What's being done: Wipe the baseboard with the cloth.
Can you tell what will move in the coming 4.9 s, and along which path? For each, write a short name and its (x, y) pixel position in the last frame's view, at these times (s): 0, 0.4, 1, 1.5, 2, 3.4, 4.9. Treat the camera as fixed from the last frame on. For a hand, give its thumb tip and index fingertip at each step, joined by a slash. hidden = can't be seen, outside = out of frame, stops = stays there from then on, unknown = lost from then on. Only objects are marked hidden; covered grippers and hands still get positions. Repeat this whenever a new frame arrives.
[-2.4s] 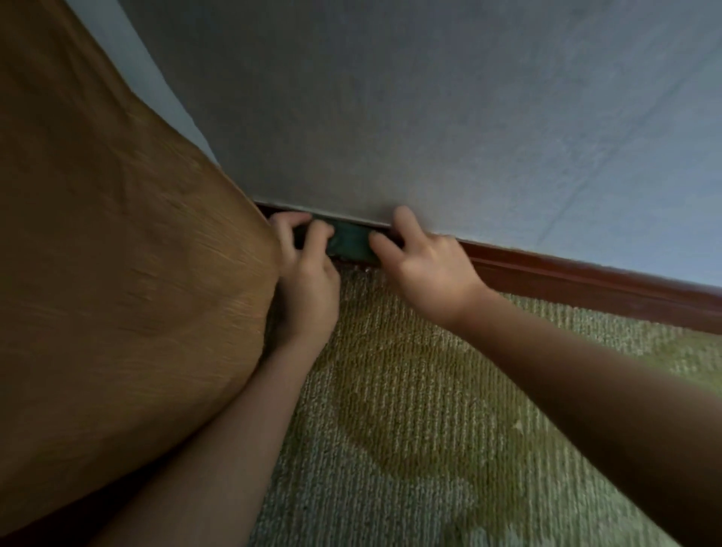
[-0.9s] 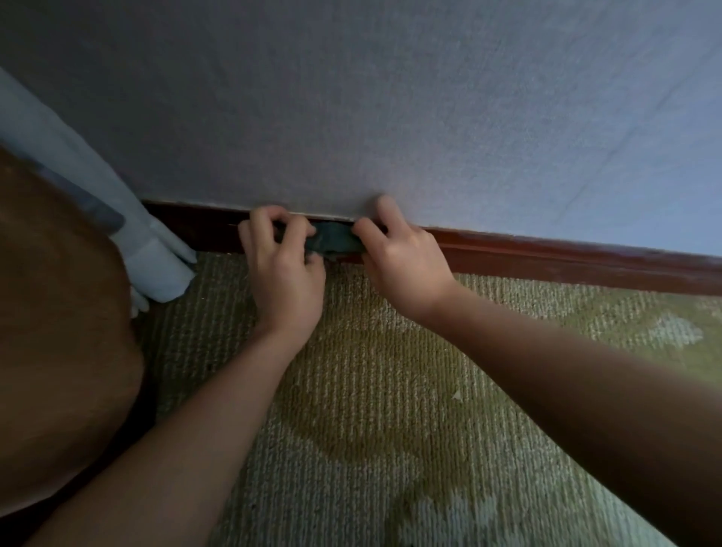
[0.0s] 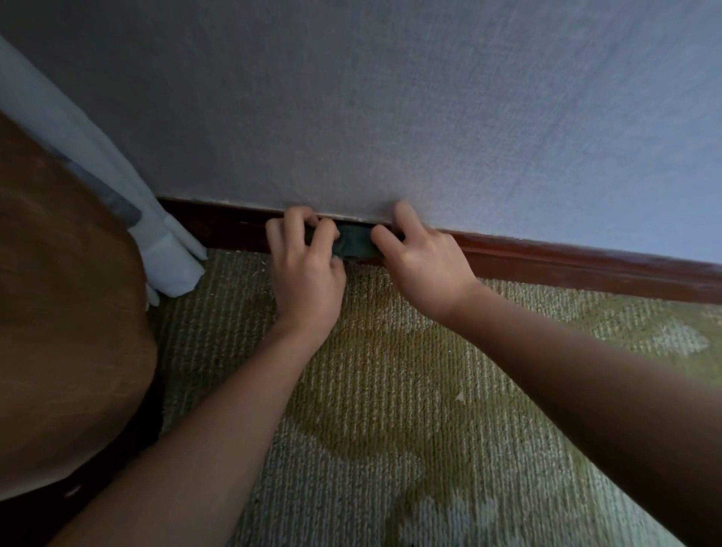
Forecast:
green cloth: (355, 240) (367, 245) (385, 246) (380, 251) (439, 253) (573, 260) (666, 274)
left hand: (319, 266)/(330, 244) (330, 269)/(342, 248) (341, 257)/(354, 241) (347, 238)/(351, 247) (397, 261)/(407, 248) (535, 260)/(537, 261) (625, 265)/(623, 270)
right hand: (400, 263)/(390, 247) (411, 264)/(401, 249) (422, 267)/(416, 250) (413, 267)/(404, 251) (475, 273)/(473, 257) (592, 279)/(593, 266) (665, 292)/(673, 279)

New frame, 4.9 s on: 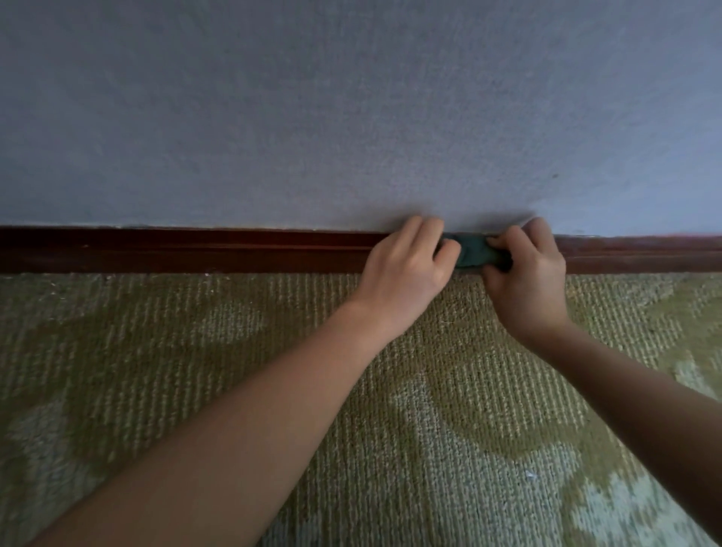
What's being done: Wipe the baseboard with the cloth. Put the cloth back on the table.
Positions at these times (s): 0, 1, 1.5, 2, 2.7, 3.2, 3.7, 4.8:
green cloth: (475, 252) (532, 253) (552, 253) (565, 254) (559, 256) (619, 276) outside hidden
left hand: (424, 247)/(428, 252) (474, 271)/(486, 263) (498, 269)/(512, 265) (504, 268)/(520, 267) (494, 276)/(512, 272) (536, 266)/(560, 266) outside unknown
right hand: (489, 269)/(490, 255) (544, 275)/(546, 256) (566, 273)/(569, 253) (575, 273)/(575, 256) (573, 274)/(573, 258) (623, 302)/(636, 279) outside unknown

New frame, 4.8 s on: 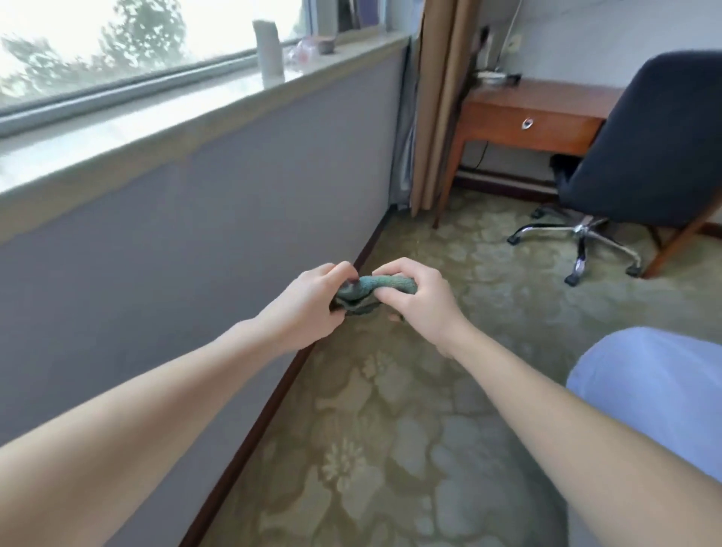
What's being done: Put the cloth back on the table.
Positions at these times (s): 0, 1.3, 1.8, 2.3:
green cloth: (367, 292) (563, 65) (531, 69) (511, 83)
left hand: (343, 304)/(352, 280) (560, 58)/(559, 53) (527, 66)/(531, 60) (503, 88)/(508, 80)
right hand: (377, 292)/(371, 284) (568, 63)/(566, 61) (535, 71)/(533, 67) (516, 84)/(510, 76)

